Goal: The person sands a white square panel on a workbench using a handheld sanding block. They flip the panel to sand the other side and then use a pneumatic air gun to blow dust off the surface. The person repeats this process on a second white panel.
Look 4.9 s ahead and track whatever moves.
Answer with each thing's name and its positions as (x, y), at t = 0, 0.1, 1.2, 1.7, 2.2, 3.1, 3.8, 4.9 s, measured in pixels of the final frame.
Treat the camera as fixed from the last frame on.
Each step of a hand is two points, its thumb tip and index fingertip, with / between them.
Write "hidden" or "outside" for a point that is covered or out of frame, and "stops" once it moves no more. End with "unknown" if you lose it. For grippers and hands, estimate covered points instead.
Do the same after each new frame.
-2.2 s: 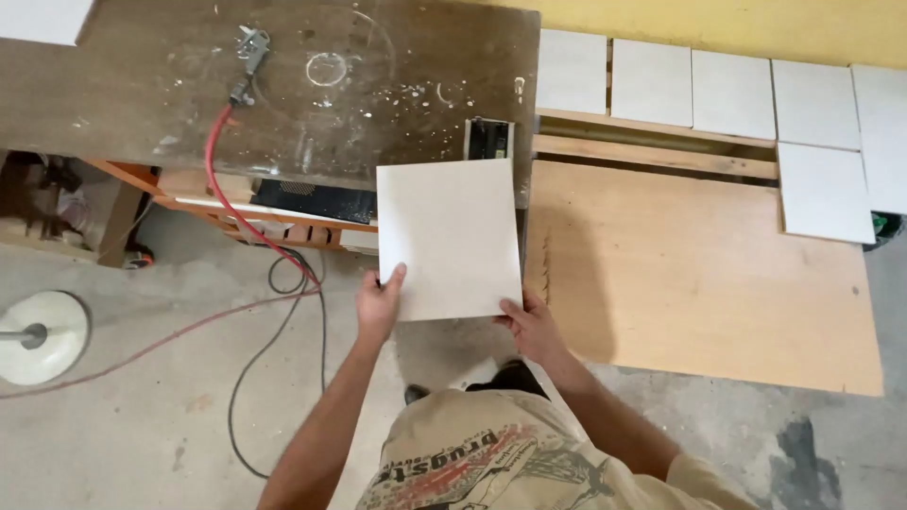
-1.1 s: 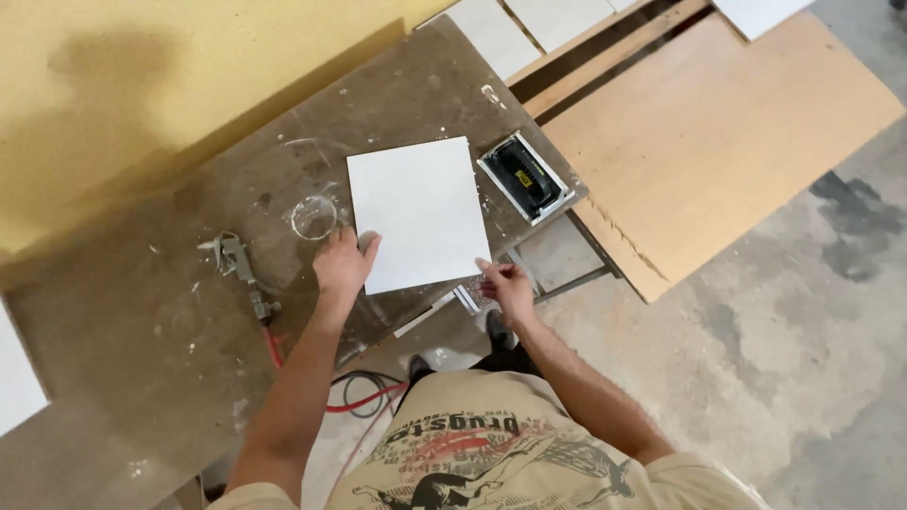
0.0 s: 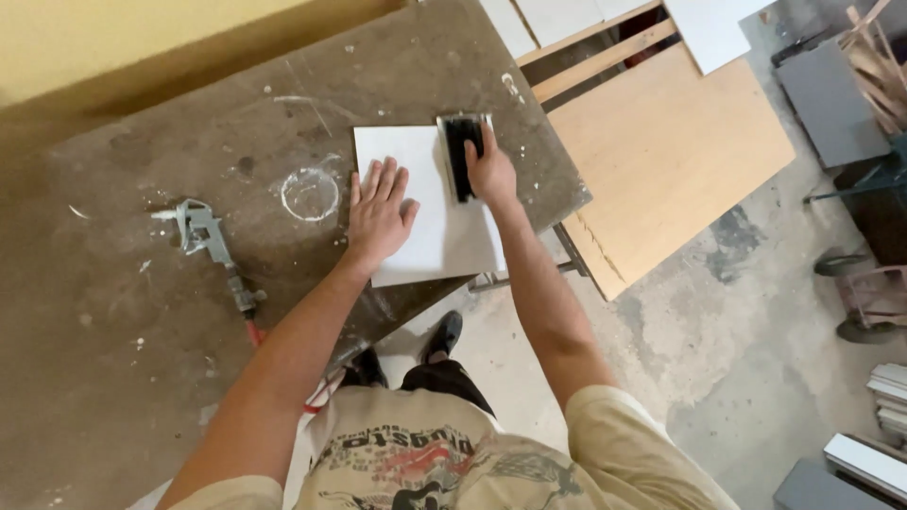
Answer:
black handheld sanding block: (466, 157) (469, 185) (435, 255) (431, 250) (470, 203) (488, 223) (460, 249) (501, 262)
left hand: (420, 202)/(406, 171) (412, 200)/(394, 168) (398, 196)/(373, 162) stops
right hand: (470, 144)/(485, 125) (472, 179)/(487, 158) (432, 249)/(446, 224) (427, 242)/(441, 217) (472, 196)/(480, 175) (487, 217)/(502, 198) (458, 244)/(468, 219) (503, 271)/(488, 255)

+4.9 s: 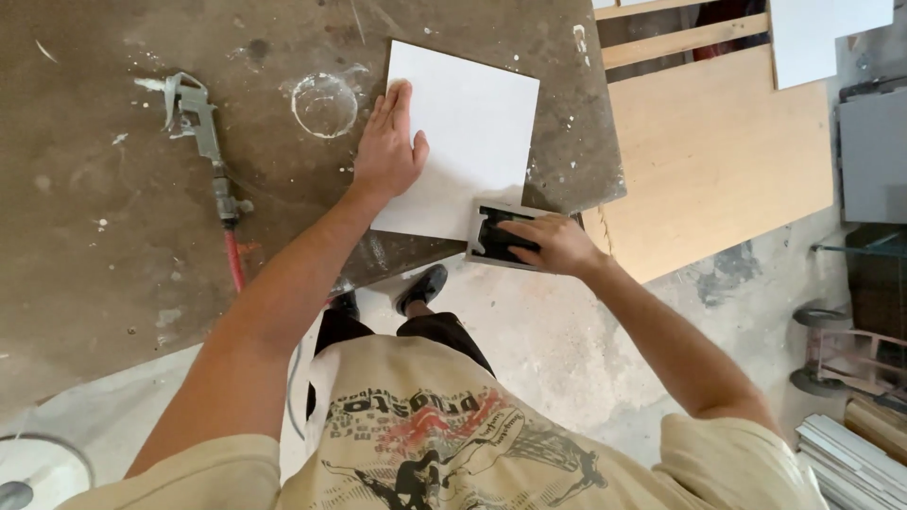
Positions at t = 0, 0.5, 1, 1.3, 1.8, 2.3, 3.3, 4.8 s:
black handheld sanding block: (512, 237) (463, 235) (437, 231) (506, 156) (516, 152) (525, 141) (459, 87) (586, 162)
left hand: (419, 134)/(405, 87) (419, 133)/(407, 87) (419, 134)/(408, 89) (421, 138)/(410, 91) (420, 139)/(410, 94) (420, 138)/(410, 91) (416, 135)/(406, 89) (425, 129)/(419, 73)
right hand: (511, 246)/(501, 226) (460, 247)/(448, 226) (435, 242)/(425, 217) (509, 157)/(517, 128) (522, 140)/(536, 137) (531, 127)/(545, 128) (456, 66)/(474, 64) (605, 195)/(612, 197)

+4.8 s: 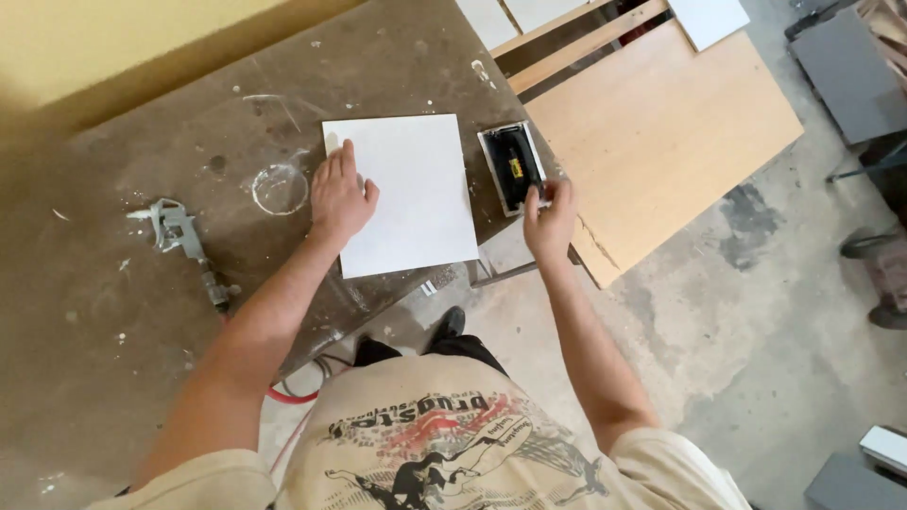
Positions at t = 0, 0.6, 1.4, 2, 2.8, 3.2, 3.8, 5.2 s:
white square panel: (401, 194) (405, 217) (397, 201) stops
black handheld sanding block: (513, 167) (513, 170) (513, 170) (487, 198) (420, 246) (424, 259) (404, 185) (444, 157)
left hand: (369, 184)/(348, 142) (375, 153)/(347, 149) (409, 267)/(418, 268) (372, 206)/(355, 176) (369, 208)/(350, 173) stops
right hand: (535, 188)/(542, 188) (457, 275)/(459, 261) (370, 130)/(365, 126) (492, 190)/(503, 171) (420, 240)/(430, 216) (426, 253)/(436, 228) (404, 175)/(416, 153) (443, 144)/(457, 124)

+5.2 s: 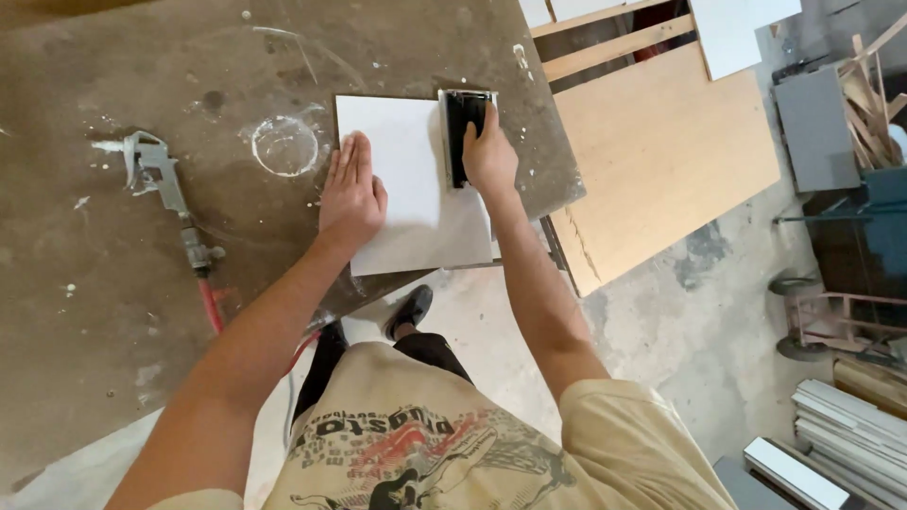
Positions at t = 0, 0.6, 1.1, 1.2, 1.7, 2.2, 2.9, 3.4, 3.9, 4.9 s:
black handheld sanding block: (469, 139) (479, 226) (482, 241) (477, 200) (445, 250) (389, 261) (474, 201) (453, 111) (454, 89) (479, 198)
right hand: (471, 125)/(488, 105) (477, 225)/(493, 203) (479, 239)/(494, 217) (478, 194)/(493, 177) (442, 262)/(436, 236) (381, 268)/(366, 251) (475, 199)/(481, 176) (450, 110)/(447, 82) (441, 81)/(443, 62) (476, 180)/(490, 188)

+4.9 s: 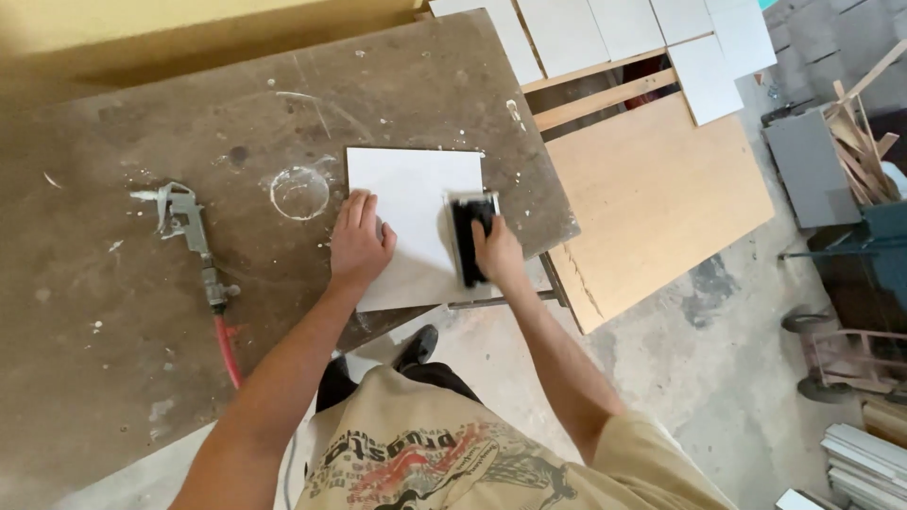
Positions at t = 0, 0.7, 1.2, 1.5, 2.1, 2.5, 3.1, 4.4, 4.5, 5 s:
black handheld sanding block: (476, 239) (463, 272) (414, 219) (419, 234) (483, 182) (481, 272) (457, 313) (493, 232) (488, 190) (420, 243)
left hand: (385, 225)/(375, 197) (380, 224)/(371, 195) (378, 220)/(362, 187) (374, 222)/(356, 189) (375, 222)/(358, 189) (374, 220)/(360, 190) (369, 220)/(357, 193) (360, 307)/(365, 297) (359, 308)/(363, 301) (357, 313)/(343, 294)
right hand: (473, 223)/(487, 231) (459, 245)/(472, 255) (407, 200)/(422, 205) (410, 220)/(426, 221) (485, 161)/(494, 170) (475, 261)/(488, 269) (451, 299)/(463, 304) (494, 219)/(505, 228) (488, 171)/(498, 180) (414, 227)/(433, 231)

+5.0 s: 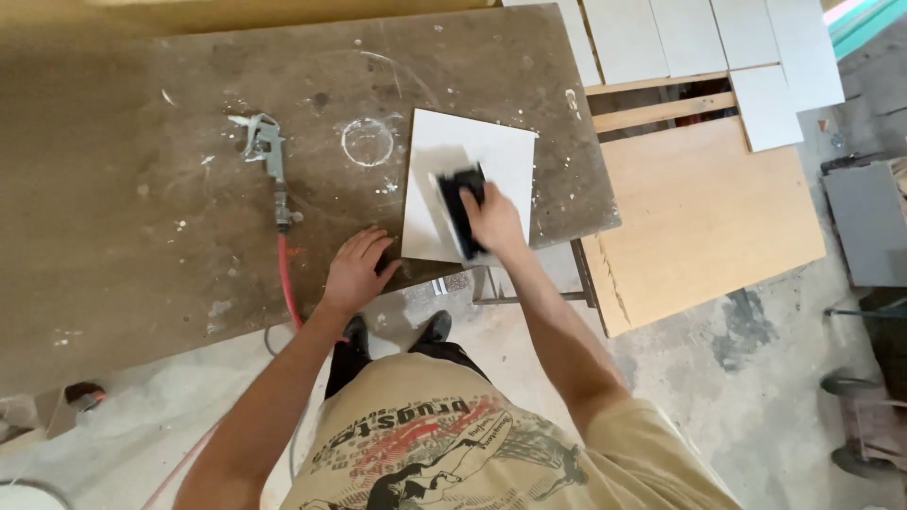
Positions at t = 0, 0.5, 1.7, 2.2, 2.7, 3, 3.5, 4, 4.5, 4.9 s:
black handheld sanding block: (465, 211) (435, 298) (222, 219) stops
gray air gun with red hose: (268, 149) (268, 149) (328, 202) (462, 317) (442, 293) (473, 293) (510, 293) (533, 288) (469, 263) (463, 239)
left hand: (399, 260)/(391, 239) (321, 256)/(311, 241) (341, 283)/(330, 270) (395, 242)/(401, 238) (426, 241)/(430, 201) (442, 243)/(452, 205) (487, 281)/(510, 251) (532, 263)/(537, 227) (450, 220)/(441, 176) (451, 221)/(466, 189)
right hand: (464, 189)/(480, 199) (427, 286)/(446, 286) (366, 217)/(311, 192) (460, 313)/(448, 324) (426, 298)/(440, 298) (465, 296)/(470, 306) (501, 298)/(504, 311) (525, 295)/(529, 306) (462, 271)/(473, 272) (458, 248)/(465, 257)

